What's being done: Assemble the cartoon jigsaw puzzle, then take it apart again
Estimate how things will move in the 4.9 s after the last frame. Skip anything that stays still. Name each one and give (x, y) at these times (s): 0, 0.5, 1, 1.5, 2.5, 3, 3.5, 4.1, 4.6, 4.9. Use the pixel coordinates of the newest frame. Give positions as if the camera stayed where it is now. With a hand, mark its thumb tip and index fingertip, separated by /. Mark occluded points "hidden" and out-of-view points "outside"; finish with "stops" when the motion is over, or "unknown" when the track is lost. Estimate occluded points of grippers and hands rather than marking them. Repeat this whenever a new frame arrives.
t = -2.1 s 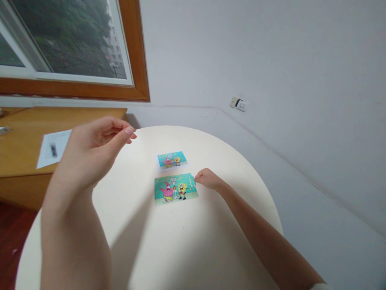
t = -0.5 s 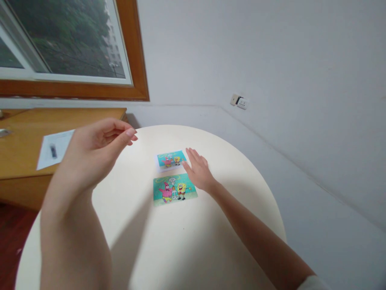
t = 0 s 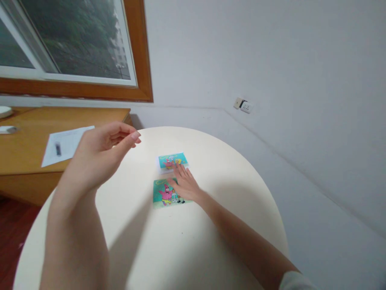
cartoon jigsaw puzzle: (172, 192) (172, 192) (172, 192) (172, 192) (175, 176) (175, 177) (175, 177) (174, 175) (175, 175) (174, 171)
left hand: (139, 135)/(138, 139) (178, 146)/(171, 126) (175, 189)/(171, 177) (175, 186)/(170, 174) (173, 173)/(168, 164) (176, 180)/(179, 180) (180, 180)/(181, 181) (181, 181)/(181, 176) (179, 176)/(172, 168) (178, 174)/(172, 165)
right hand: (170, 178)/(174, 163) (205, 162)/(202, 155) (192, 165)/(189, 158) (182, 172)/(183, 163) (177, 164)/(177, 157) (187, 158)/(183, 157) (187, 159)/(182, 159) (187, 159)/(183, 160) (185, 161)/(180, 160) (180, 166)/(174, 161)

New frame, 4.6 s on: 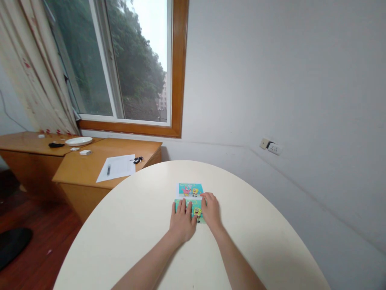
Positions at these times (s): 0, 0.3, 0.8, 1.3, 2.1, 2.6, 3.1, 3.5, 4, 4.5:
cartoon jigsaw puzzle: (192, 211) (192, 207) (193, 200) stops
left hand: (196, 214)/(191, 203) (196, 211)/(191, 200) (194, 202)/(192, 194) (190, 204)/(187, 191) (182, 240)/(182, 220) unknown
right hand: (204, 198)/(199, 196) (198, 203)/(193, 196) (194, 202)/(194, 196) (192, 203)/(194, 193) unknown

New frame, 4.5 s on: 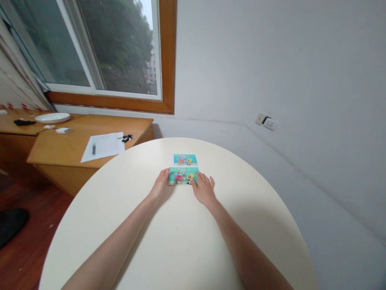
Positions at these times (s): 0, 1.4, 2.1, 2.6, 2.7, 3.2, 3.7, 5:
cartoon jigsaw puzzle: (184, 176) (180, 177) (176, 178) (173, 178) (173, 178) (173, 182) (171, 183) (170, 188)
right hand: (192, 179)/(195, 173) (192, 181)/(191, 177) (190, 182)/(188, 178) (188, 184)/(186, 179) stops

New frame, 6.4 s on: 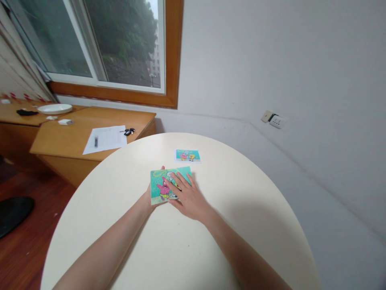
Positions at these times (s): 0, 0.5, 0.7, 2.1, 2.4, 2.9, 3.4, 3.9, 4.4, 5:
left hand: (167, 169)/(178, 173) (164, 169)/(178, 172) (165, 167)/(182, 170) (166, 168)/(183, 170) (167, 168)/(183, 171) (167, 168)/(184, 172) (167, 168)/(183, 170) (167, 168)/(184, 173) (168, 168)/(184, 170) (171, 170)/(186, 174)
right hand: (169, 200)/(164, 180) (175, 191)/(170, 180) (190, 176)/(191, 167) (187, 178)/(187, 172) (191, 176)/(190, 173) (189, 177)/(190, 171) (191, 176)/(191, 169) (194, 174)/(193, 168) (186, 178)/(186, 175) (190, 176)/(191, 178)

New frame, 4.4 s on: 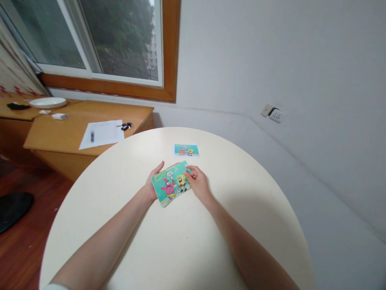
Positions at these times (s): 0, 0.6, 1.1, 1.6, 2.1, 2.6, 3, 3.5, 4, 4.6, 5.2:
cartoon jigsaw puzzle: (172, 183) (175, 183) (179, 183) (179, 189) (178, 189) (178, 191) (180, 193) stops
left hand: (167, 162)/(183, 164) (169, 164)/(185, 168) (174, 170)/(185, 170) (177, 179)/(186, 170) (177, 178)/(185, 170) (180, 177)/(185, 176) (184, 178)/(185, 180) (184, 177)/(183, 180) (185, 179)/(186, 181) (185, 179)/(184, 182) (183, 178)/(184, 179)
right hand: (185, 172)/(185, 169) (188, 170)/(189, 172) (193, 169)/(192, 170) (195, 166)/(193, 167) (186, 173)/(185, 174) (186, 172)/(188, 177) (185, 172)/(189, 179) (186, 173)/(186, 178) (184, 172)/(186, 178) (189, 169)/(188, 177) (189, 171)/(189, 179)

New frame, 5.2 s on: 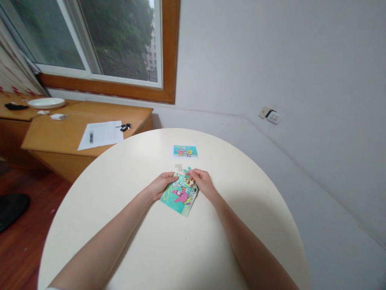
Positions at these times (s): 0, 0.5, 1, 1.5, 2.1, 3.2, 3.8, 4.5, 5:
left hand: (182, 179)/(183, 180) (184, 183)/(184, 182) (184, 184)/(185, 183) (184, 181)/(185, 182) (180, 177)/(182, 176) (184, 180)/(185, 181) (186, 186)/(185, 187) (185, 183)/(185, 175) (186, 185)/(185, 186)
right hand: (188, 172)/(188, 180) (184, 177)/(186, 181) (185, 176)/(188, 181) (188, 175)/(193, 182) (190, 173)/(190, 175) (184, 177)/(184, 179) stops

